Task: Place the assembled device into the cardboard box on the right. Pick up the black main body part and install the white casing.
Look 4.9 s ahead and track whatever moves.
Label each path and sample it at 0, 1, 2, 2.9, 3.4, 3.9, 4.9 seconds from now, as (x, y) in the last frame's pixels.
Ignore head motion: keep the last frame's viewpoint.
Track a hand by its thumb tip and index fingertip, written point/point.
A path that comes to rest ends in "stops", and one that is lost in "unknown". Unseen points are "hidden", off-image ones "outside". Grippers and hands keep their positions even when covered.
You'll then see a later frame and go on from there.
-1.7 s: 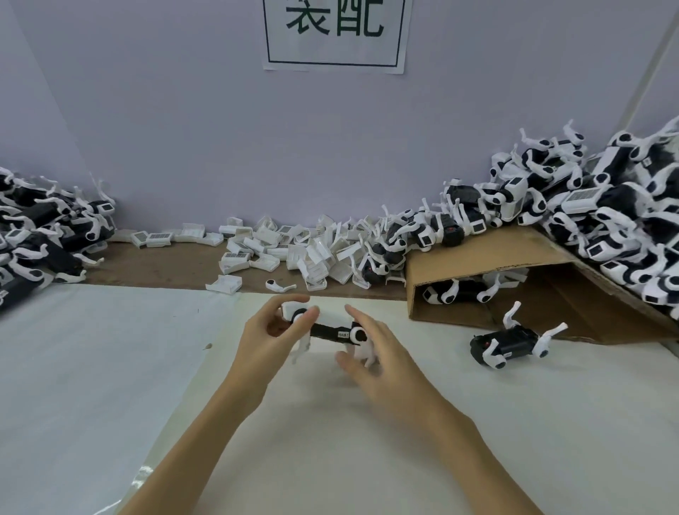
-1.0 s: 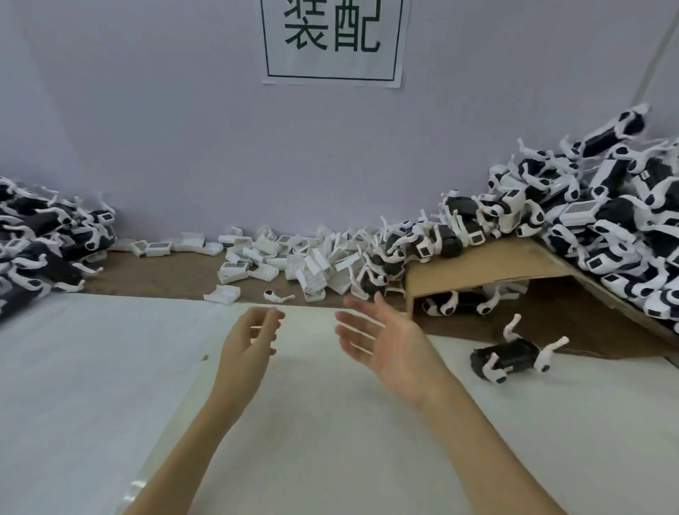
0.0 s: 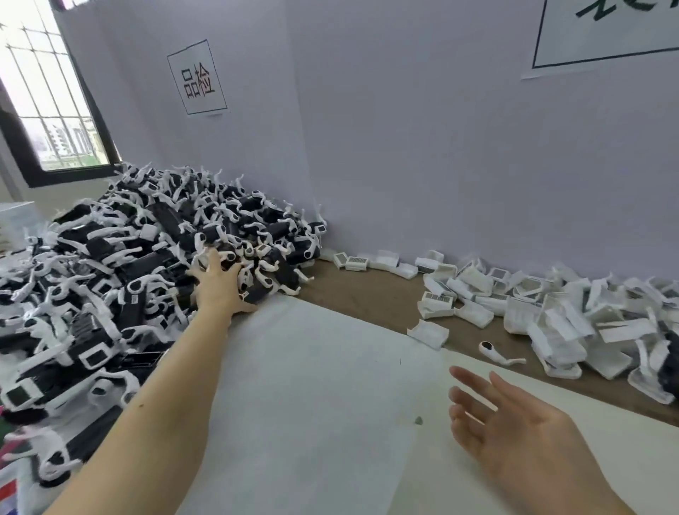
black and white robot dog: hidden (463, 354) outside outside outside outside outside
left hand: (258, 308)/(236, 266) (447, 349)/(451, 331) outside/(599, 408) (618, 408)/(631, 411) outside/(643, 404) outside (641, 424)/(661, 446)
right hand: (485, 373)/(444, 373) (652, 479)/(592, 448) outside outside outside outside outside

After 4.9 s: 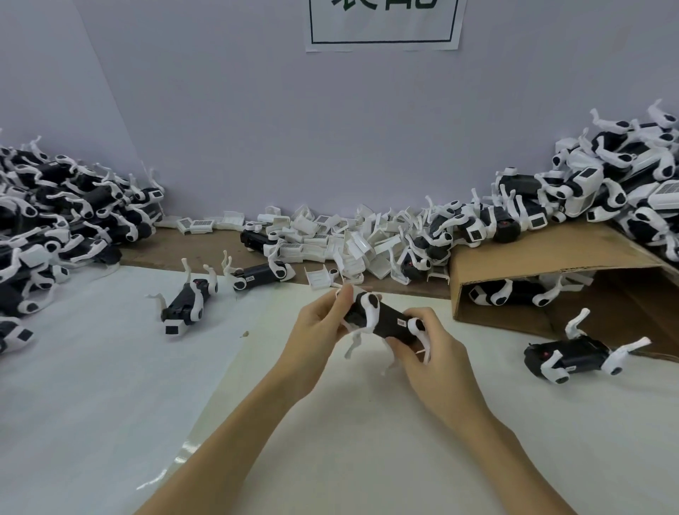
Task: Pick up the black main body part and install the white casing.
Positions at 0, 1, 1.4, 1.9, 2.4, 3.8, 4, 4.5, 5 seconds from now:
black and white robot dog: (387, 321) (323, 316) (293, 315) (302, 319) (310, 326) (374, 349) (372, 350) (378, 331) (378, 336)
white plastic casing: hidden hidden (338, 260) (354, 269) (392, 290) (380, 333) (376, 335) (383, 338) (383, 341)
left hand: (348, 282)/(371, 296) (268, 256)/(314, 290) (238, 275)/(278, 298) (254, 272)/(287, 300) (267, 273)/(299, 305) (356, 295)/(361, 301) (359, 301)/(364, 303) (378, 313)/(369, 284) (371, 343)/(364, 318)
right hand: (389, 340)/(399, 324) (329, 351)/(350, 311) (333, 281)/(331, 273) (359, 278)/(361, 270) (406, 289)/(406, 282) (393, 322)/(376, 327) (389, 322)/(373, 331) (386, 332)/(384, 307) (384, 348)/(381, 320)

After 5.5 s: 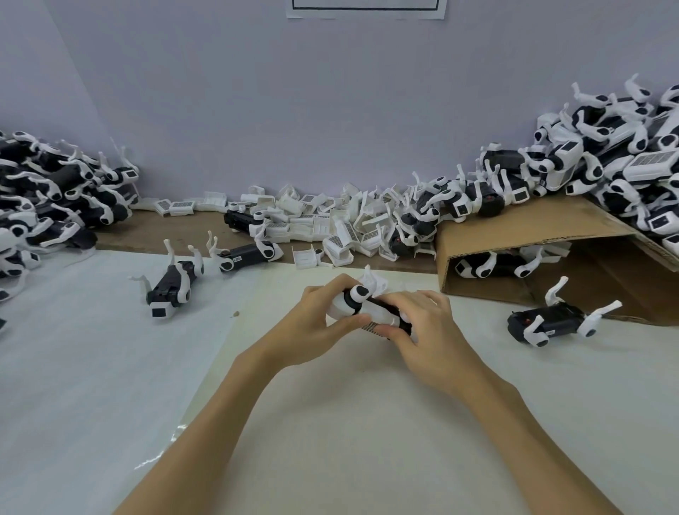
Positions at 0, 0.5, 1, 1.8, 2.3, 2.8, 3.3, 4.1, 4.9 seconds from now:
black and white robot dog: (371, 309) (380, 312) (375, 315) (367, 303) (392, 297) (393, 303) (370, 308) (339, 315) (376, 301)
white plastic casing: (377, 315) (379, 318) (376, 319) (368, 298) (393, 301) (393, 300) (353, 305) (323, 311) (370, 302)
left hand: (366, 313)/(363, 301) (372, 325)/(365, 296) (369, 321)/(360, 297) (365, 272)/(351, 298) (390, 309)/(375, 292) (351, 266)/(368, 285) (325, 256)/(335, 285) (274, 236)/(307, 286) (367, 292)/(359, 274)
right hand: (379, 318)/(374, 301) (369, 332)/(379, 307) (362, 336)/(373, 304) (366, 324)/(368, 291) (381, 318)/(382, 283) (371, 318)/(373, 286) (347, 331)/(362, 282) (328, 348)/(364, 308) (367, 311)/(386, 275)

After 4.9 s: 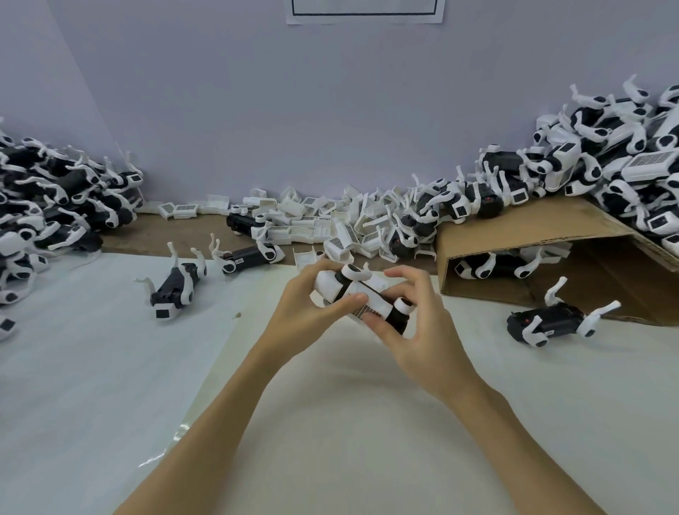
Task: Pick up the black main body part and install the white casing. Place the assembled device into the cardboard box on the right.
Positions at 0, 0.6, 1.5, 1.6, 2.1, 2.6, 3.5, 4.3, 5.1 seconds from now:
black and white robot dog: (364, 299) (367, 298) outside stops
black and white robot dog: (175, 288) (175, 288) (175, 288) (175, 288) (194, 272) (348, 259) (388, 287) (380, 288) (387, 297)
left hand: (366, 293)/(358, 275) (364, 276)/(349, 297) (284, 288)/(270, 267) (259, 292)/(234, 262) (218, 294)/(214, 271) (330, 275)/(343, 263) (366, 302)/(356, 257) (355, 284)/(356, 273) (372, 325)/(367, 266)
right hand: (365, 311)/(384, 276) (352, 331)/(356, 291) (422, 275)/(395, 287) (406, 292)/(381, 305) (401, 295)/(378, 309) (402, 285)/(396, 275) (407, 285)/(390, 280) (386, 303)/(389, 285) (395, 324)/(406, 269)

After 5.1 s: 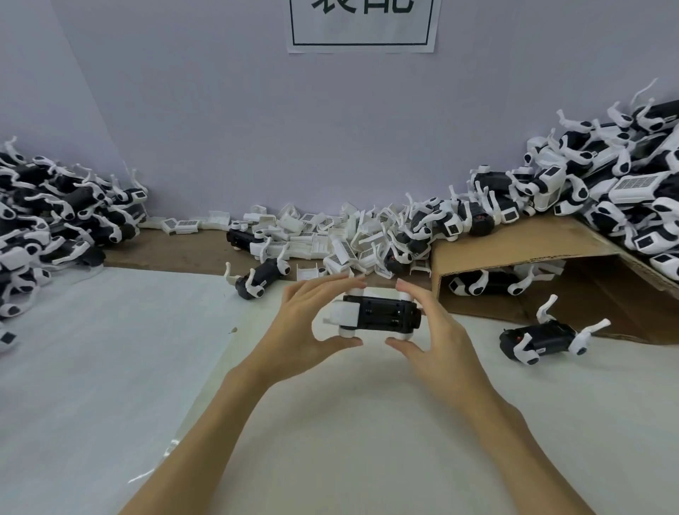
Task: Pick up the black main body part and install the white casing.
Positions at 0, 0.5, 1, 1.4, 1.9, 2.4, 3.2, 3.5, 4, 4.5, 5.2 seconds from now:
black and white robot dog: (373, 314) (381, 325) (363, 325) (339, 325) (315, 321) (328, 311) (314, 285) (335, 300) (360, 324) stops
white plastic casing: (367, 301) (367, 301) (367, 301) (367, 301) hidden hidden (402, 308) (416, 295) (368, 317) (367, 316) (364, 326)
left hand: (363, 341)/(359, 283) (376, 312)/(386, 311) (335, 274)/(356, 298) (303, 264)/(336, 294) (256, 261)/(316, 294) (313, 275)/(329, 308) (326, 291)/(315, 281) (343, 307)/(315, 265) (357, 327)/(354, 285) (357, 307)/(357, 291) (354, 318)/(355, 283)
right hand: (387, 340)/(397, 285) (382, 342)/(376, 304) (374, 347)/(377, 312) (345, 358)/(362, 303) (331, 346)/(355, 298) (384, 281)/(360, 303) (405, 306)/(410, 300) (415, 296)/(425, 287) (363, 335)/(363, 291) (353, 342)/(364, 290) (370, 329)/(362, 308)

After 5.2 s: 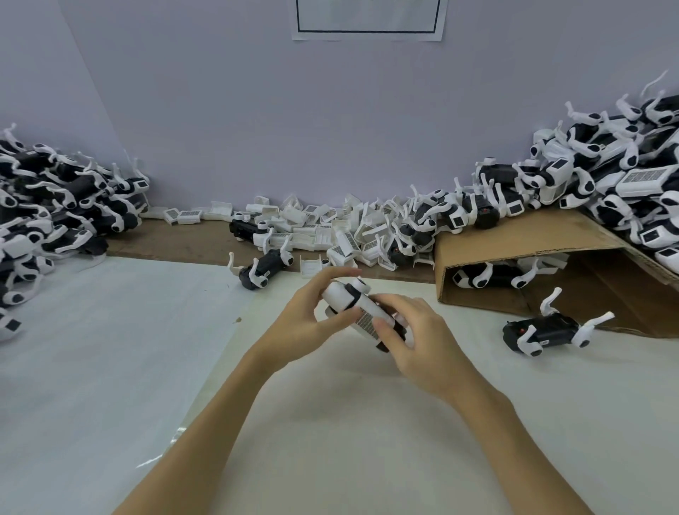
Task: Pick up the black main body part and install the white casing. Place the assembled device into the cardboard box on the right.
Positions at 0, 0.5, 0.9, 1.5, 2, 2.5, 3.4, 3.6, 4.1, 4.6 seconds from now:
black and white robot dog: (366, 313) (366, 316) (360, 310) (346, 313) outside outside stops
black and white robot dog: (265, 268) (265, 268) (265, 268) (265, 268) (265, 268) (268, 266) (376, 303) (383, 297) (377, 299) (384, 305)
white plastic casing: (370, 316) (374, 321) (367, 312) (345, 311) hidden hidden hidden hidden hidden hidden
left hand: (359, 308)/(361, 274) (362, 313)/(363, 283) (357, 296)/(352, 283) (330, 265)/(301, 317) (301, 266)/(298, 268) (276, 295)/(263, 271) (337, 272)/(343, 254) (365, 285)/(335, 242) (360, 302)/(353, 267) (340, 275)/(356, 275)
right hand: (376, 319)/(368, 299) (361, 334)/(371, 310) (358, 338)/(373, 290) (353, 329)/(361, 325) (521, 157)/(468, 188) (395, 297)/(372, 306) (391, 299)/(383, 297) (399, 297)/(386, 295) (393, 308)/(390, 289) (415, 290)/(402, 294)

